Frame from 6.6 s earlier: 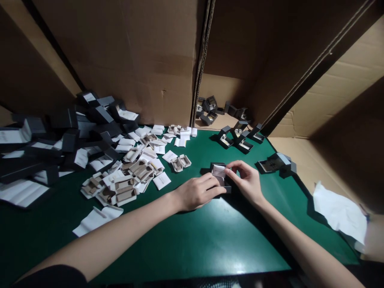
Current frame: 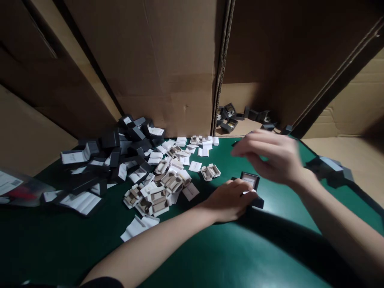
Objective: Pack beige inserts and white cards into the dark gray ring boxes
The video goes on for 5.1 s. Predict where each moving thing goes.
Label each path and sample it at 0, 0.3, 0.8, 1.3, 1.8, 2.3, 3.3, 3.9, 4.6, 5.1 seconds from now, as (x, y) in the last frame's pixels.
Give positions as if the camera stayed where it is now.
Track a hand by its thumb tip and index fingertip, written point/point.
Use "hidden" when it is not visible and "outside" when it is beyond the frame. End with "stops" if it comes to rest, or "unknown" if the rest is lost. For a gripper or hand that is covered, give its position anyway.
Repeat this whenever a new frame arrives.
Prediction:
dark gray ring box: (252, 190) (250, 188) (241, 182) (240, 178) (243, 180) (266, 211) (259, 201) (249, 188) (249, 187) (248, 181)
white card: (203, 152) (203, 152) (236, 156) (259, 162) (255, 158) (270, 161) stops
white card: (215, 141) (215, 141) (215, 141) (215, 141) (215, 141) (215, 141) (216, 143) (238, 161) (263, 171) (265, 168)
left hand: (245, 207)/(255, 196) (243, 204)/(252, 195) (238, 197)/(247, 187) (243, 185)/(236, 165) (247, 190)/(239, 165) (264, 234)/(274, 204) (262, 218)/(262, 183) (253, 199)/(250, 171) (252, 198)/(249, 170) (246, 196)/(251, 170)
right hand: (236, 149)/(228, 155) (221, 154)/(209, 152) (237, 159)/(237, 161) (264, 158)/(264, 159) (262, 162)/(256, 160) (240, 174)/(236, 176) (219, 146)/(214, 142) (241, 170)/(239, 166) (260, 179)/(257, 176) (249, 190)/(244, 188)

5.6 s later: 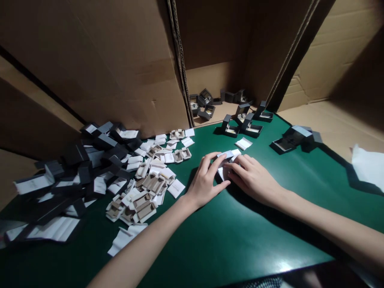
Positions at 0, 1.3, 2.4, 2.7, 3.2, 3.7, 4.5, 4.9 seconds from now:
dark gray ring box: (227, 166) (233, 175) (234, 176) (233, 176) (221, 165) (223, 166) stops
white card: (236, 153) (236, 153) (236, 153) (236, 153) (234, 157) (237, 161) (221, 170) (222, 169)
left hand: (229, 181)/(228, 156) (235, 184)/(227, 157) (236, 188)/(230, 158) (236, 186)/(229, 157) (225, 174)/(216, 149) (227, 179)/(220, 151) (229, 183)/(226, 152) (225, 179)/(221, 149)
right hand: (231, 174)/(227, 171) (241, 174)/(233, 174) (233, 166)/(233, 159) (233, 163)/(231, 157) (240, 163)/(234, 157) (244, 170)/(239, 161) (232, 181)/(222, 177) (236, 174)/(233, 172)

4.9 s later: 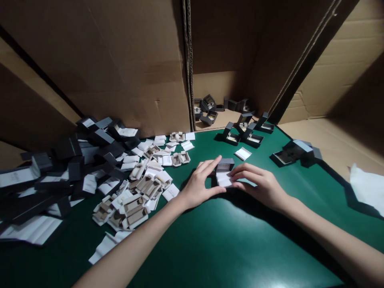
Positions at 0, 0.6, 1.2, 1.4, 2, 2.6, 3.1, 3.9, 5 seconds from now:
dark gray ring box: (226, 174) (227, 171) (229, 170) (229, 171) (229, 169) (228, 166) (228, 167) (233, 171) (237, 176)
white card: (225, 179) (221, 177) (223, 175) (223, 175) (226, 170) (229, 170) (230, 171) (234, 174) hidden
left hand: (225, 188)/(222, 156) (224, 188)/(220, 179) (220, 184)/(220, 185) (220, 184)/(219, 188) (223, 186)/(226, 185) (220, 188)/(230, 180) (221, 188)/(228, 182) (223, 192)/(235, 184) (227, 194)/(236, 193)
right hand: (237, 184)/(233, 182) (230, 180)/(226, 173) (229, 180)/(229, 182) (230, 182)/(228, 183) (234, 179)/(227, 176) (236, 175)/(226, 173) (236, 173)/(233, 169) (240, 170)/(244, 169) (235, 174)/(234, 162)

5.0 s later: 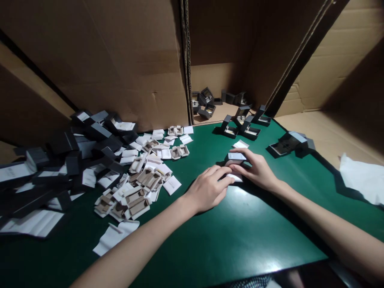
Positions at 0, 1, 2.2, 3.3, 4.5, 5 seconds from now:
dark gray ring box: (235, 166) (228, 178) (230, 187) (212, 173) hidden hidden
left hand: (225, 184)/(234, 182) (224, 173)/(221, 166) (220, 176)/(216, 175) (209, 160)/(207, 165) unknown
right hand: (232, 165)/(232, 153) (227, 173)/(226, 163) (222, 176)/(227, 175) (230, 166)/(223, 169) (224, 179)/(221, 185) (249, 149)/(249, 135)

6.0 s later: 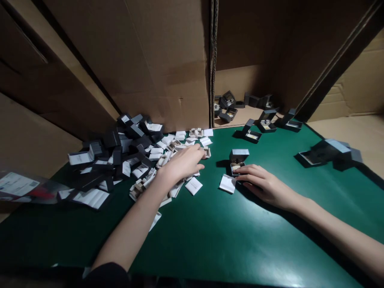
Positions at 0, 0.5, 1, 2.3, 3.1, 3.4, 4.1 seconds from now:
white card: (228, 184) (228, 185) (238, 167) (237, 172) (240, 174) (244, 167) (241, 167)
dark gray ring box: (239, 162) (238, 161) (239, 159) (239, 159) (242, 170) stops
left hand: (204, 166)/(205, 161) (226, 179)/(227, 177) (233, 165)/(233, 165) (239, 174)/(238, 171) (240, 189)/(235, 151) (244, 186)/(234, 153) (244, 185)/(233, 154)
right hand: (247, 184)/(235, 181) (251, 178)/(243, 178) (255, 175)/(253, 169) (254, 178)/(243, 179) (251, 173)/(245, 174) (258, 168)/(252, 167) (257, 169)/(249, 169)

